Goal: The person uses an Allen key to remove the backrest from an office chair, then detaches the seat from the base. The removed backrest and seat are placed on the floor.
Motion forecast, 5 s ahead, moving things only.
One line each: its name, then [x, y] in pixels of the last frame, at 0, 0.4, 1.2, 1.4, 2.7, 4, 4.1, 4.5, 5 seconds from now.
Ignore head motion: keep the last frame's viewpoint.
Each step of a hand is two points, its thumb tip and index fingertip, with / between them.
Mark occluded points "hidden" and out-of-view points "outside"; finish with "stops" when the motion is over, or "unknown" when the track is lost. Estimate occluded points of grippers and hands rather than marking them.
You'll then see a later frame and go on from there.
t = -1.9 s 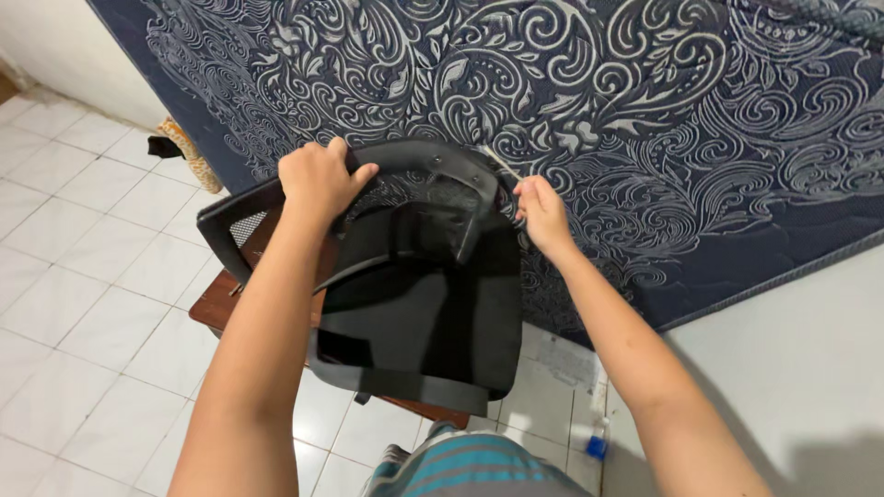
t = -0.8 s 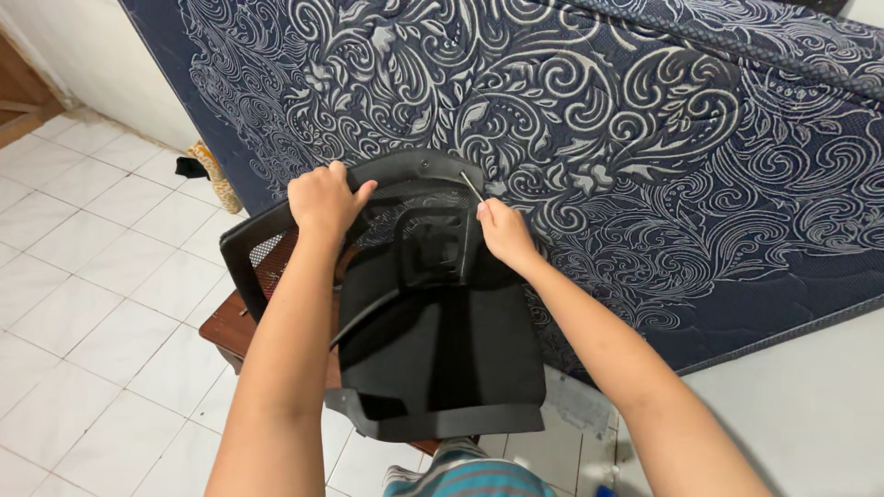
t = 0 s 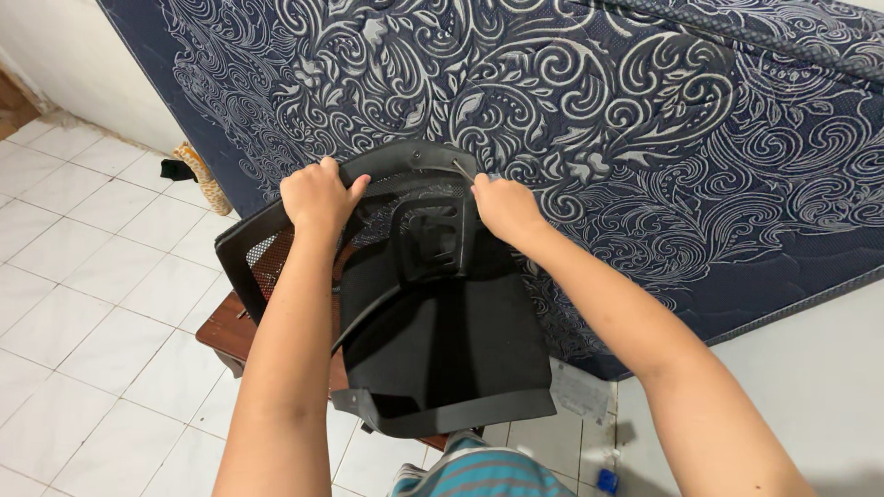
metal Allen key: [464, 173] [464, 177] [462, 173] [460, 174] [423, 166] [432, 170] [444, 169] [498, 123] [454, 144]
black mesh backrest: [354, 235] [351, 238] [351, 239] [351, 242] [351, 250] [354, 248] [353, 249] [359, 245] [390, 238]
left hand: [369, 180]/[328, 182] [368, 181]/[327, 185] [366, 180]/[324, 184] [365, 180]/[325, 183] [365, 184]/[325, 187] [369, 186]/[329, 190] [369, 186]/[328, 190] [374, 187]/[334, 188] [370, 215]/[334, 198]
right hand: [475, 191]/[488, 193] [467, 192]/[470, 205] [465, 187]/[479, 197] [464, 192]/[475, 200] [431, 179]/[444, 185] [444, 185]/[446, 200] [462, 184]/[465, 197] [495, 151]/[484, 154] [463, 164]/[476, 167]

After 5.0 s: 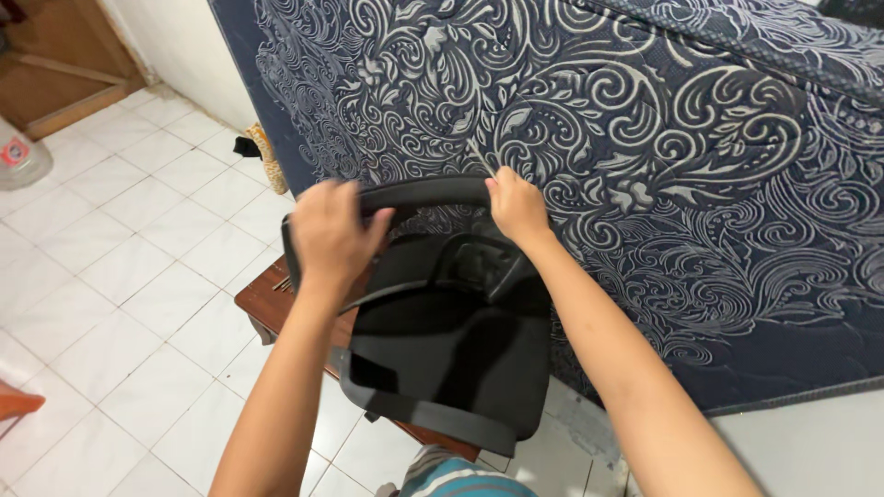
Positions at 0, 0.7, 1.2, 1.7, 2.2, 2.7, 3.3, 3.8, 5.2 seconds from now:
metal Allen key: [482, 160] [528, 211] [520, 280] [591, 159] [562, 162] [570, 168] [460, 110] [505, 140] [592, 172]
black mesh backrest: [403, 242] [431, 264] [409, 230] [431, 249] [455, 246] [443, 246] [452, 233] [444, 232] [499, 240]
left hand: [385, 216]/[352, 195] [320, 275]/[326, 273] [393, 221]/[382, 174] [383, 264]/[389, 209] [401, 226]/[380, 210] [405, 204]/[377, 210] [400, 249]/[373, 225] [396, 191]/[375, 175] [346, 349]/[346, 320]
right hand: [488, 180]/[501, 185] [538, 236]/[543, 229] [539, 297]/[535, 297] [594, 188]/[579, 178] [562, 188]/[564, 192] [568, 195]/[567, 195] [477, 135]/[493, 134] [522, 161]/[535, 164] [606, 194]/[615, 200]

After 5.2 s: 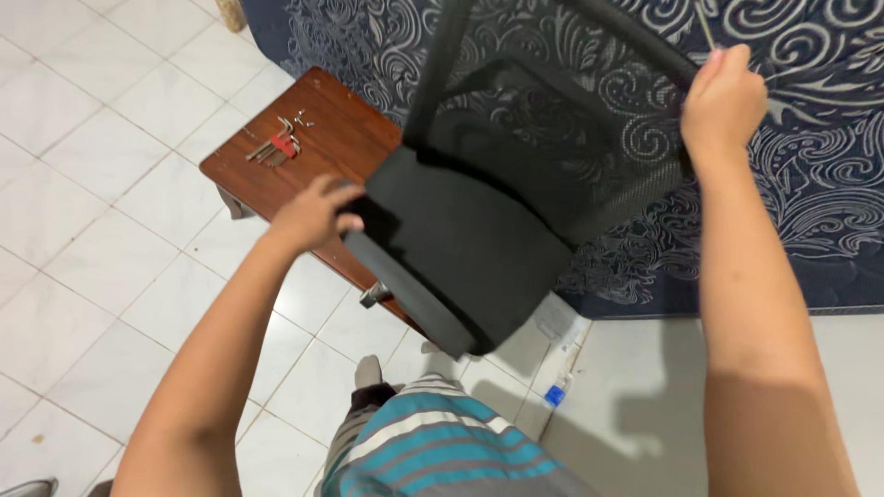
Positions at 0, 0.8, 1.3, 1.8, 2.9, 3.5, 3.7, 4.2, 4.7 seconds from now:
metal Allen key: [704, 28] [699, 39] outside outside outside [630, 35] [650, 29] [844, 124] outside
black mesh backrest: [552, 110] [569, 123] [538, 82] [496, 79] [519, 76] [499, 132] [504, 134] [596, 195] [665, 373]
office chair seat with armrests and wheeled base: [467, 242] [452, 230] [457, 227] [462, 245] [450, 258] [466, 255] [468, 258] [437, 204] [455, 219]
left hand: [361, 226]/[359, 192] [345, 194]/[310, 180] [344, 170]/[309, 155] [348, 163]/[319, 141] [348, 151]/[330, 129] [357, 155]/[333, 131] [360, 156]/[339, 135] [384, 192]/[346, 138] [536, 293]/[538, 290]
right hand: [715, 61]/[720, 71] [710, 69]/[723, 78] [687, 5]/[702, 20] outside outside [644, 65]/[652, 75] [661, 64]/[669, 77] [847, 160]/[848, 175] outside

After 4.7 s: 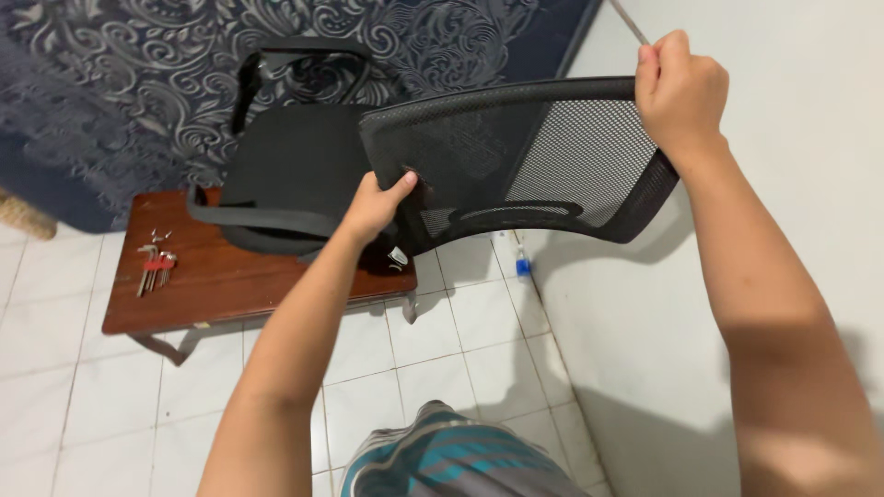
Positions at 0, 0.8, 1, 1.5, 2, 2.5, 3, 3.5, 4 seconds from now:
metal Allen key: [630, 23] [710, 213] [812, 291] [873, 460] outside outside outside outside [727, 414]
black mesh backrest: [522, 159] [556, 279] [586, 306] [624, 365] [612, 420] [594, 428] [596, 430] [592, 409] [592, 409]
left hand: [413, 175]/[418, 176] [440, 239]/[444, 258] [471, 264]/[471, 286] [575, 316]/[568, 334] [612, 356]/[598, 355] [600, 365]/[588, 364] [611, 379]/[605, 366] [587, 352]/[578, 325] [545, 300]/[534, 275]
right hand: [648, 50]/[657, 67] [754, 246]/[739, 254] [824, 330]/[805, 326] [793, 462]/[825, 477] outside outside outside [644, 486]/[648, 495] [717, 423]/[699, 428]

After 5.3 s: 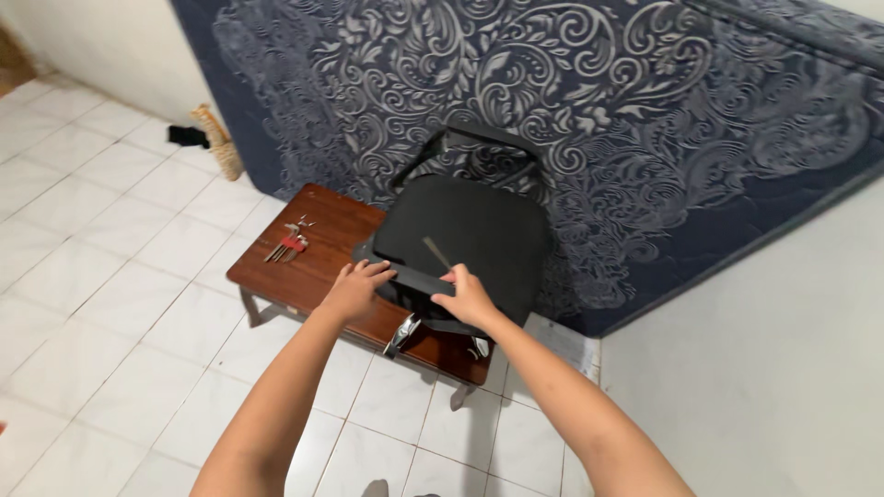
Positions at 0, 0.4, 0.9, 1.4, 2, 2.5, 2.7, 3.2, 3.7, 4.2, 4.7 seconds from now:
metal Allen key: [438, 254] [489, 256] [561, 229] [575, 230] [633, 237] [611, 227] [599, 217] [585, 223] [569, 250] [594, 220] [577, 182]
office chair seat with armrests and wheeled base: [463, 242] [454, 237] [466, 238] [469, 244] [473, 260] [472, 251] [457, 245] [426, 217] [435, 219] [465, 226] [465, 239]
left hand: [369, 296]/[393, 271] [399, 306]/[410, 293] [394, 326]/[387, 314] [404, 333]/[394, 325] [413, 291]/[399, 298] [412, 269]/[408, 271] [402, 261]/[397, 261] [391, 234]/[381, 231] [420, 217]/[409, 212] [454, 233]/[446, 227] [452, 242]/[443, 235]
right hand: [435, 298]/[449, 277] [493, 299]/[499, 279] [574, 267]/[573, 246] [591, 260]/[596, 248] [578, 257]/[611, 249] [574, 252]/[590, 248] [561, 242]/[580, 238] [550, 241]/[568, 239] [544, 264]/[553, 265] [585, 224]/[571, 229] [549, 197]/[555, 200]

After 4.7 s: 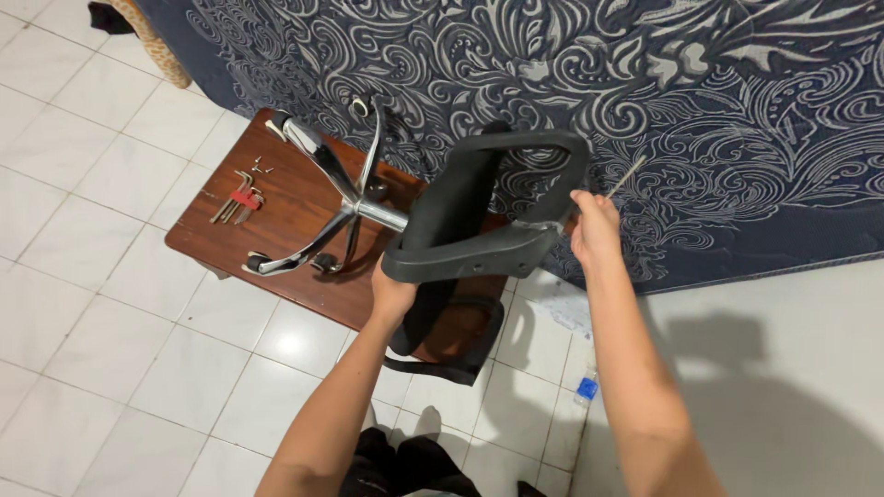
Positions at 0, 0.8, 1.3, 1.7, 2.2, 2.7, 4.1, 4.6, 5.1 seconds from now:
metal Allen key: [626, 177] [606, 214] [603, 222] [586, 222] [586, 245] [572, 238] [332, 266] stops
office chair seat with armrests and wheeled base: [449, 232] [450, 214] [446, 216] [430, 241] [452, 240] [453, 226] [436, 217] [432, 198] [434, 207]
left hand: [418, 265]/[408, 249] [425, 306]/[405, 285] [368, 318]/[357, 286] [261, 294]/[255, 263] [168, 243]/[176, 205] [176, 173]/[194, 145] [302, 146]/[314, 130] [288, 148]/[302, 130] [293, 143]/[310, 127]
right hand: [575, 196]/[585, 202] [553, 257]/[576, 249] [550, 266]/[574, 254] [534, 257]/[561, 245] [533, 273]/[592, 256] [531, 261]/[580, 253] [292, 261]/[308, 275] [295, 263]/[308, 273] [282, 257]/[311, 271]

